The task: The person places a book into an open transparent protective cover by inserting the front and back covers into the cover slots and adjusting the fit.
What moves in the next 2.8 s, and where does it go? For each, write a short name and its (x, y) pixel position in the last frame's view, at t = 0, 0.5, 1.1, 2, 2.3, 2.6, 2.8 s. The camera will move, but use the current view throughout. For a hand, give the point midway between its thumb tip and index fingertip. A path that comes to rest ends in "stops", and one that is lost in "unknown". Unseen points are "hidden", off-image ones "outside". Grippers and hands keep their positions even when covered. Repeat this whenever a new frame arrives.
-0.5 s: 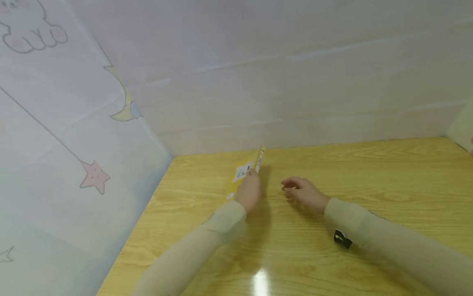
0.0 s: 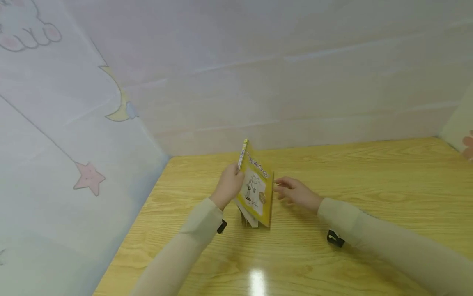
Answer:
yellow paperback book: (255, 187) (258, 176) (267, 174) (275, 179) stops
left hand: (249, 171) (249, 164) (253, 165) (256, 180) stops
right hand: (280, 185) (281, 180) (292, 175) (303, 171) stops

